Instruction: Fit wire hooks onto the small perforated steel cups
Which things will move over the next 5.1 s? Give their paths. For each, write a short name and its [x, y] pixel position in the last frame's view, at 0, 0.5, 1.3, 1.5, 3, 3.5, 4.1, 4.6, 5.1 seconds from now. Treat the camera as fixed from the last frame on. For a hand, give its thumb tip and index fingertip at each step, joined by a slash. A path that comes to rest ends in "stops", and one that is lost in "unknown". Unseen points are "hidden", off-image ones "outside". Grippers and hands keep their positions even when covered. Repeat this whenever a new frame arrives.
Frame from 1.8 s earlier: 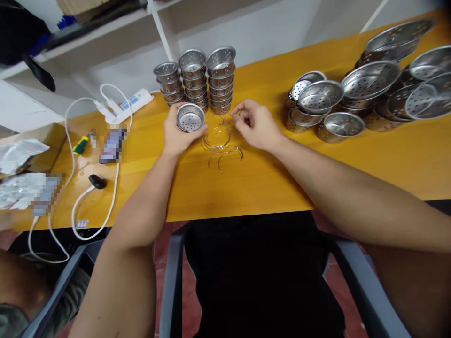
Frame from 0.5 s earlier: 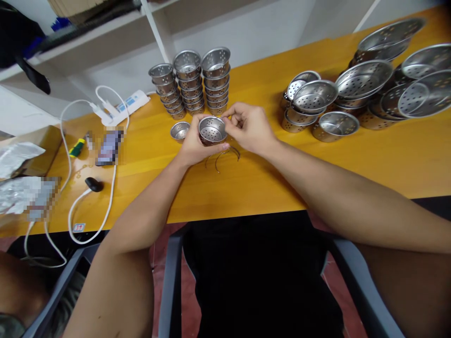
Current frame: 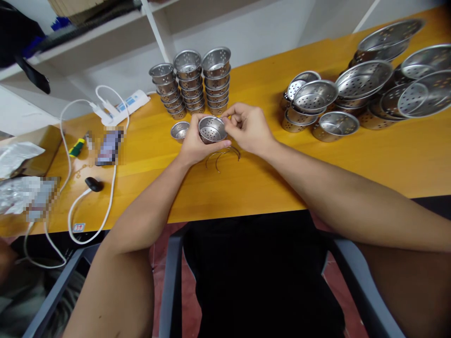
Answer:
small perforated steel cup: [212, 131] [214, 130] [212, 132] [212, 133] [298, 72] [366, 110] [349, 116] stops
small perforated steel cup: [180, 132] [180, 132] [180, 132] [180, 132] [180, 132] [180, 132] [184, 130] [192, 122] [192, 125]
curved wire hook: [219, 117] [219, 118] [217, 126] [218, 126] hidden hidden hidden hidden hidden
left hand: [226, 150]/[210, 120] [228, 147]/[212, 120] [225, 147]/[214, 123] [225, 147]/[214, 124] [216, 134]/[202, 105] [206, 129]/[196, 104] [202, 134]/[177, 112] [203, 136]/[188, 111] [209, 135]/[192, 111]
right hand: [211, 124]/[221, 123] [210, 122]/[218, 121] [214, 137]/[223, 132] [214, 138]/[223, 134] [273, 109]/[296, 20] [321, 138]/[381, 87] [321, 142]/[382, 82] [228, 156]/[220, 138] [222, 141]/[222, 146]

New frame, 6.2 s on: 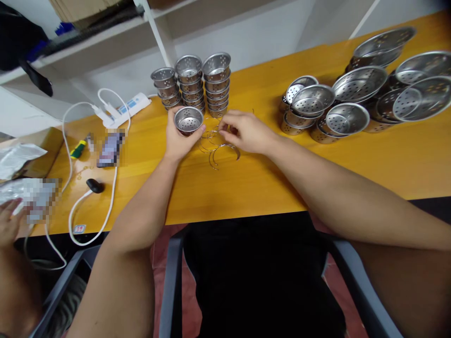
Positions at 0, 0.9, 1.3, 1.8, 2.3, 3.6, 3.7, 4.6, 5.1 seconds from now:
small perforated steel cup: [188, 120] [189, 119] [199, 126] [206, 130] [209, 131] [207, 133] [207, 133] [205, 130] [205, 130]
curved wire hook: [214, 132] [214, 126] [216, 116] [217, 119] [217, 120] [213, 126] [213, 126] hidden hidden
left hand: [203, 132]/[185, 110] [201, 135]/[183, 109] [210, 142]/[197, 115] [216, 146]/[205, 119] [224, 151]/[208, 119] [223, 147]/[212, 124] [222, 146]/[211, 124] [221, 142]/[207, 119] [214, 144]/[204, 119]
right hand: [218, 134]/[220, 135] [217, 128]/[220, 129] [213, 120]/[218, 118] [211, 123]/[216, 123] [211, 124]/[215, 123] [206, 134]/[219, 134] [207, 135]/[218, 134] [209, 133]/[213, 129] [207, 143]/[211, 133]

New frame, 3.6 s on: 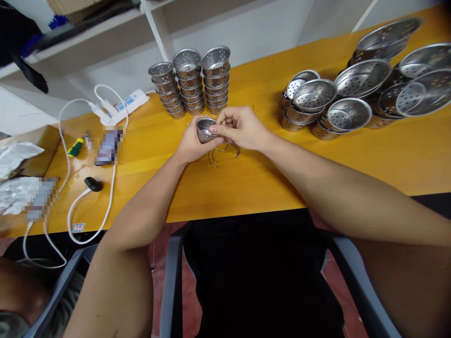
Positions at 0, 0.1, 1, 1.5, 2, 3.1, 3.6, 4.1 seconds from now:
left hand: [222, 144]/[211, 121] [222, 143]/[211, 121] [220, 138]/[206, 116] [213, 141]/[203, 115] [216, 143]/[207, 117] [220, 151]/[212, 123] stops
right hand: [206, 130]/[218, 131] [206, 131]/[218, 131] [209, 130]/[213, 125] [206, 140]/[210, 130] [206, 142]/[205, 130] [206, 148]/[219, 137] [207, 148]/[219, 136] [208, 148]/[210, 139]

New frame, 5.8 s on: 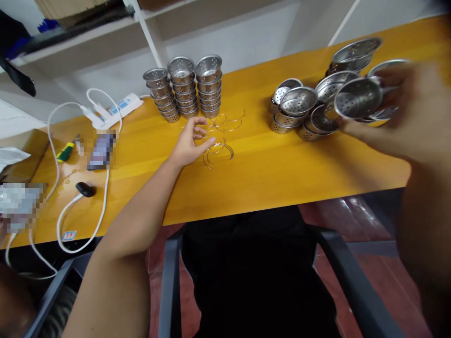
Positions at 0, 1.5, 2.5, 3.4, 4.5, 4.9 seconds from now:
small perforated steel cup: [358, 99] [334, 112] stops
small perforated steel cup: [208, 67] [208, 67] [219, 61] [210, 114] [220, 107] [209, 123]
small perforated steel cup: hidden hidden [217, 76] [207, 123] [218, 117] [210, 137]
short stack of perforated steel cups: hidden hidden [206, 89] [197, 134] [172, 128] [164, 126]
left hand: [211, 141]/[204, 123] [212, 140]/[204, 124] [208, 137]/[196, 115] [215, 147]/[204, 125] unknown
right hand: [321, 124]/[365, 77] [230, 92]/[235, 59] [202, 87]/[230, 76] [206, 135]/[221, 126] [209, 127]/[221, 118] [202, 140]/[214, 132]

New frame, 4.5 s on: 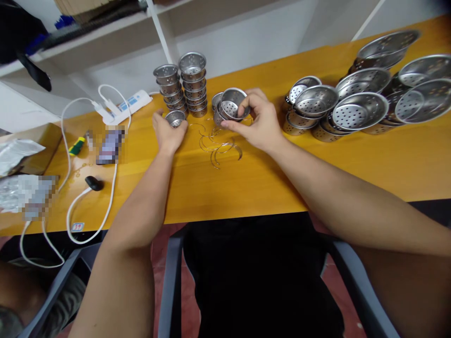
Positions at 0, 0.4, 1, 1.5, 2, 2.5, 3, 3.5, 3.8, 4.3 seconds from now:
small perforated steel cup: [233, 104] [221, 121] [244, 124] [240, 132] stops
small perforated steel cup: [228, 115] [219, 135] [199, 121] [200, 120] [200, 119] [199, 119] [199, 119] [218, 138] [218, 139] [221, 143]
curved wire hook: hidden hidden hidden hidden [213, 142] [215, 140] [221, 113] [224, 116] [220, 122] [220, 127]
right hand: [218, 125]/[232, 116] [211, 138]/[223, 130] [232, 139]/[238, 117] [224, 141]/[215, 124] [217, 150]/[213, 154] [224, 141]/[216, 145] [222, 116]/[229, 116] [223, 119]/[231, 120] [220, 126]/[224, 127] [217, 129]/[223, 130]

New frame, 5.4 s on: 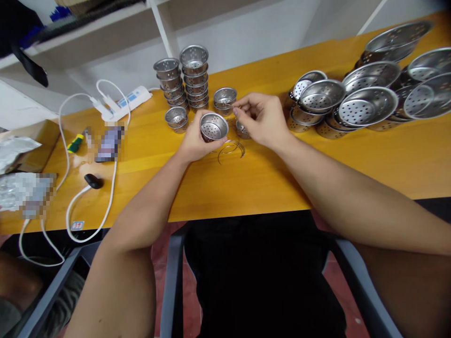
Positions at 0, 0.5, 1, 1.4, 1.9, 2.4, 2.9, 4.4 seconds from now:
curved wire hook: [223, 107] [223, 107] [222, 114] [221, 120] [222, 115] [221, 115] [225, 118] [222, 122]
left hand: [228, 143]/[215, 116] [227, 143]/[216, 117] [228, 145]/[217, 118] [231, 153]/[222, 125] [231, 150]/[221, 122] [230, 146]/[219, 117] [233, 152]/[220, 119] [230, 145]/[220, 119]
right hand: [226, 110]/[228, 110] [225, 112]/[226, 112] [224, 116]/[225, 117] [219, 126]/[223, 125] [222, 119]/[225, 119] [218, 123]/[227, 120] [217, 125]/[227, 124] [218, 132]/[226, 127]

